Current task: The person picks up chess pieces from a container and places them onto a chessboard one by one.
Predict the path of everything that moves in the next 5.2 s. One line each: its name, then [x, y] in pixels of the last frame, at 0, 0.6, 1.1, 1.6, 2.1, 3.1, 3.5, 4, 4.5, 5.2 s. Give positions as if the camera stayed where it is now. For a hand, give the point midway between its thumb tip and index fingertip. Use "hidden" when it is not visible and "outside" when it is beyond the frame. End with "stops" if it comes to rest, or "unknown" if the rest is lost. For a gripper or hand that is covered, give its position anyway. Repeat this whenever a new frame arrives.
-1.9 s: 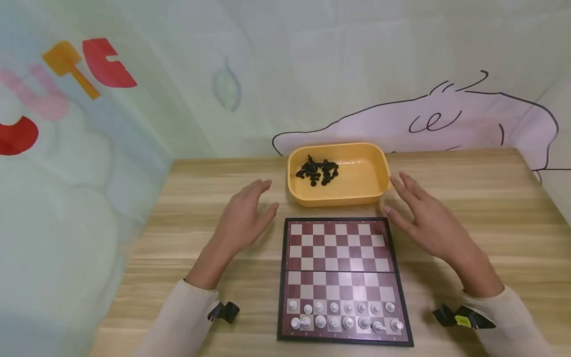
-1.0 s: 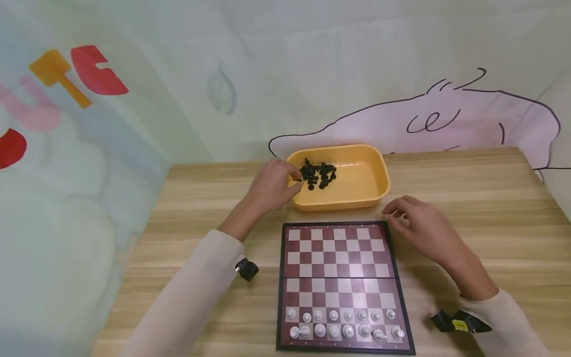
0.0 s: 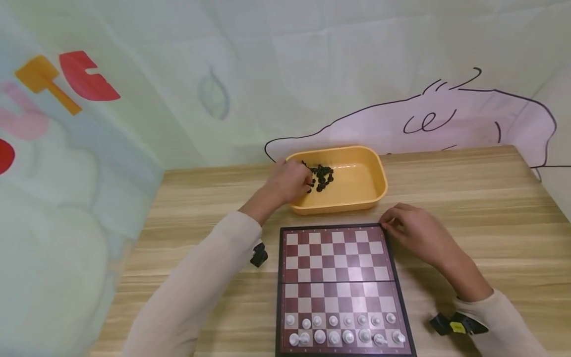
black chess piece: hidden hidden [303, 186] [293, 216] [290, 241] [287, 247] [289, 246] [292, 250] stops
left hand: [298, 188] [291, 186] [291, 184] [282, 214] [281, 238] [283, 248] [284, 245] [278, 217] [279, 197] [281, 181]

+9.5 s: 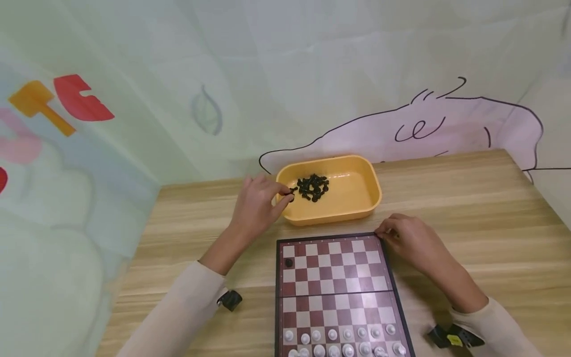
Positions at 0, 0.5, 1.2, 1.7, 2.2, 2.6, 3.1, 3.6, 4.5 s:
black chess piece: hidden [284, 214] [285, 236] [283, 245] [284, 249] stops

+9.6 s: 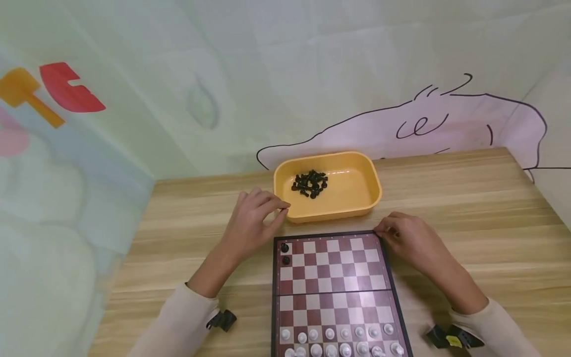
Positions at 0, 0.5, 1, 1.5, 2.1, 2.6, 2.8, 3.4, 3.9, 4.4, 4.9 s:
small black chess pawn: [285, 209] [287, 227] [293, 245] [295, 255] [298, 260] stops
left hand: [277, 210] [282, 228] [287, 245] [290, 252] [289, 257] [289, 258] [289, 259] [287, 248] [276, 224] [275, 210] [270, 198]

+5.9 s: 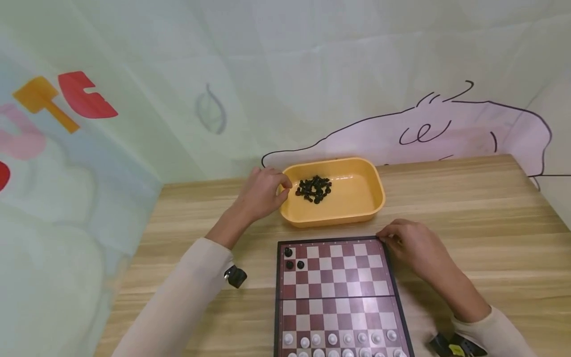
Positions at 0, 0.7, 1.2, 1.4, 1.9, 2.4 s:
left hand: [279, 189] [286, 183] [295, 183] [298, 183] [309, 182] [309, 184]

